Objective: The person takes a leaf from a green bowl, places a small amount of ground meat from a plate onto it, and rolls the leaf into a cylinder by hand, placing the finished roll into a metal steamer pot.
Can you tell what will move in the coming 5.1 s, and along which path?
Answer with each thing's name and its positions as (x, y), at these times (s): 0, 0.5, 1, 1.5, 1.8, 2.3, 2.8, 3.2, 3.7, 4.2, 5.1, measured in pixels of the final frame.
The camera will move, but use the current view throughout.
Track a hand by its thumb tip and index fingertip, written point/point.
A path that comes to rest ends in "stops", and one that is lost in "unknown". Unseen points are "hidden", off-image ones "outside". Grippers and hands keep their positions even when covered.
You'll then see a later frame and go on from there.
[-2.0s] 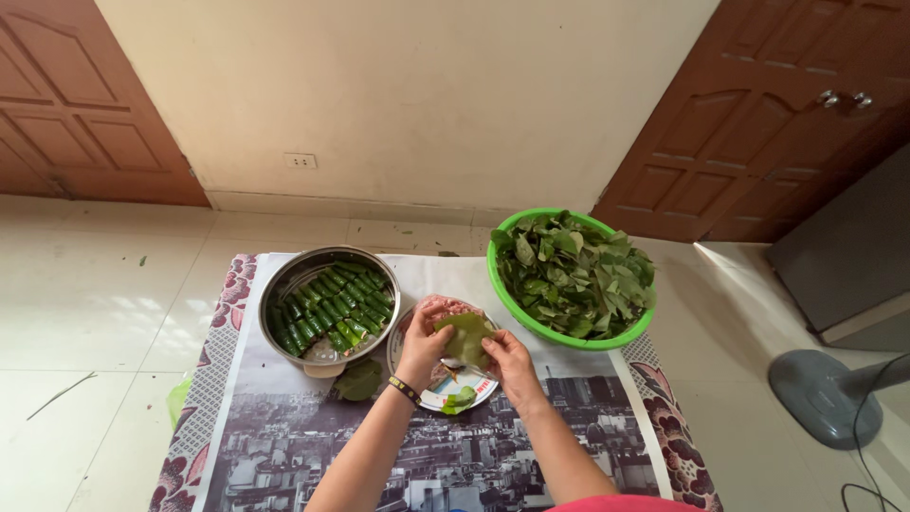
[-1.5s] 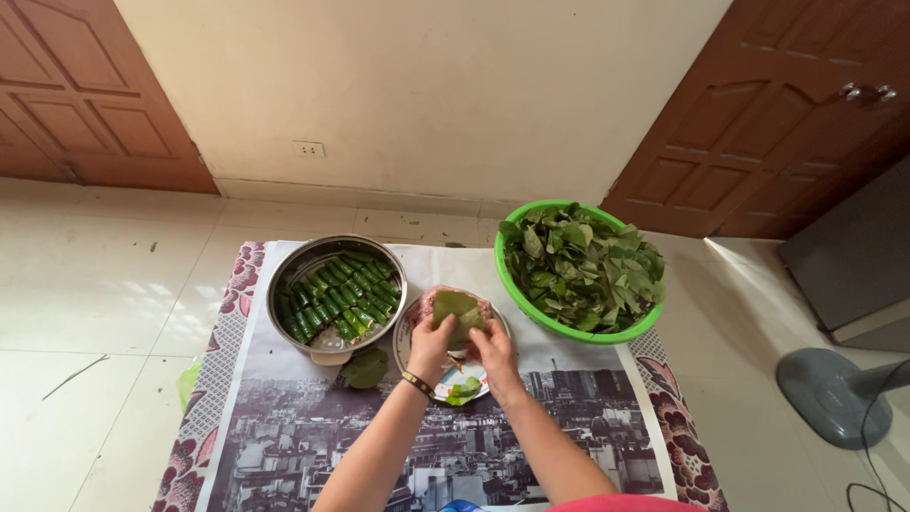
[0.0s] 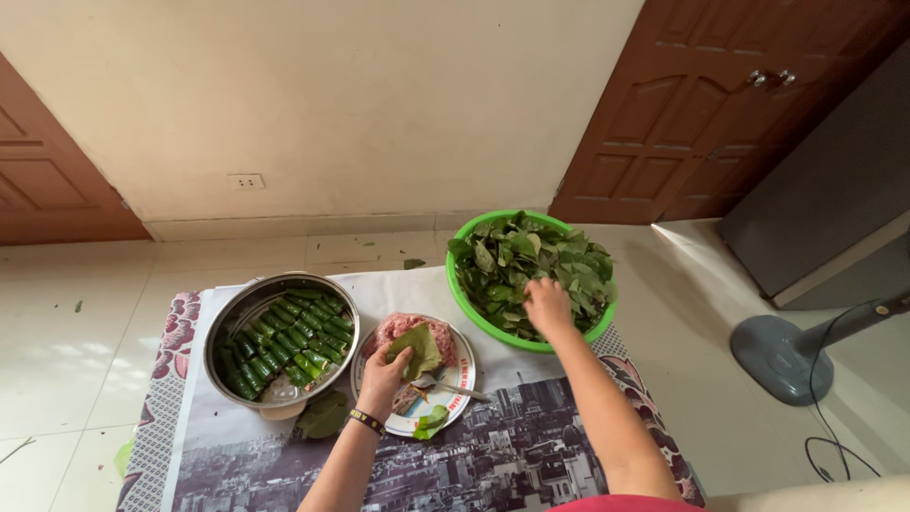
light green leaf: (415, 348) (420, 338) (412, 340) (379, 355) (314, 369) (329, 344) (420, 362) (429, 339) (451, 331) (444, 350) (420, 418)
crumpled green leaf: hidden (525, 291) (463, 329) (363, 417) (327, 457) outside outside hidden hidden hidden hidden
broad dark green leaf: hidden hidden hidden hidden hidden hidden (507, 299) (526, 283) (480, 335) (446, 317) (445, 345)
left hand: (409, 350)/(412, 345) (414, 345)/(406, 324) (423, 333)/(428, 325) (388, 349)/(381, 351) (325, 342)/(317, 349) (334, 347)/(322, 314) (408, 357)/(407, 329) (417, 343)/(412, 331) (467, 348)/(452, 324) (432, 325)/(444, 338) (413, 355)/(425, 373)
right hand: (524, 308)/(528, 289) (529, 282)/(528, 281) (478, 319)/(472, 315) (414, 358)/(399, 336) (373, 400)/(362, 398) (321, 420)/(314, 409) (527, 299)/(531, 297) (541, 283)/(543, 278) (490, 316)/(493, 322) (466, 329)/(464, 327) (458, 341)/(450, 337)

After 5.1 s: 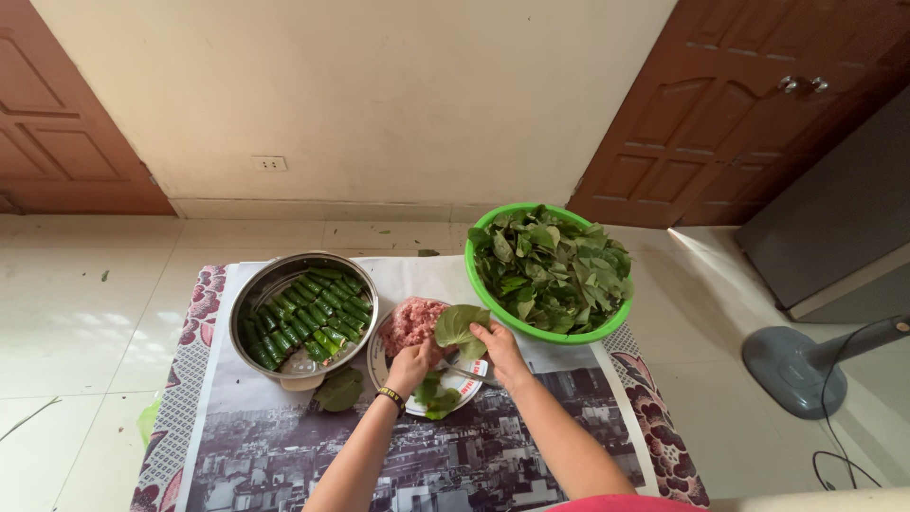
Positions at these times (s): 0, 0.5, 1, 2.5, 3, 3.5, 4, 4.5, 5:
light green leaf: (434, 394) (291, 430) (291, 430) hidden hidden hidden hidden hidden hidden
broad dark green leaf: (461, 327) (425, 336) (395, 337) (425, 342) (417, 342) (381, 366) stops
metal spoon: (464, 373) (464, 373) (464, 373) (464, 373) (451, 368) (441, 364) (438, 381) (440, 372) (426, 366)
left hand: (429, 336)/(439, 354) (421, 325)/(428, 320) (398, 335)/(403, 328) (426, 337)/(429, 332) (421, 342)/(421, 331) (385, 366)/(382, 359) stops
right hand: (473, 324)/(466, 320) (441, 336)/(439, 317) (411, 352)/(406, 326) (437, 336)/(432, 334) (451, 349)/(446, 346) (474, 373)/(462, 351) (470, 379)/(449, 362) (464, 372)/(449, 356) (441, 374)/(433, 361)

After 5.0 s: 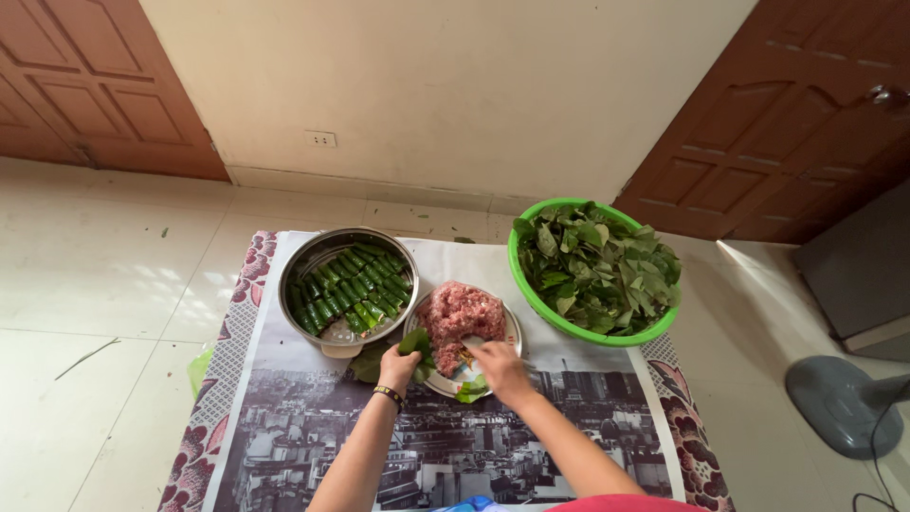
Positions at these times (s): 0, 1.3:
broad dark green leaf: (417, 350) (453, 359)
left hand: (422, 348)/(420, 339) (461, 339)/(466, 341)
right hand: (474, 360)/(467, 347) (461, 342)/(454, 317)

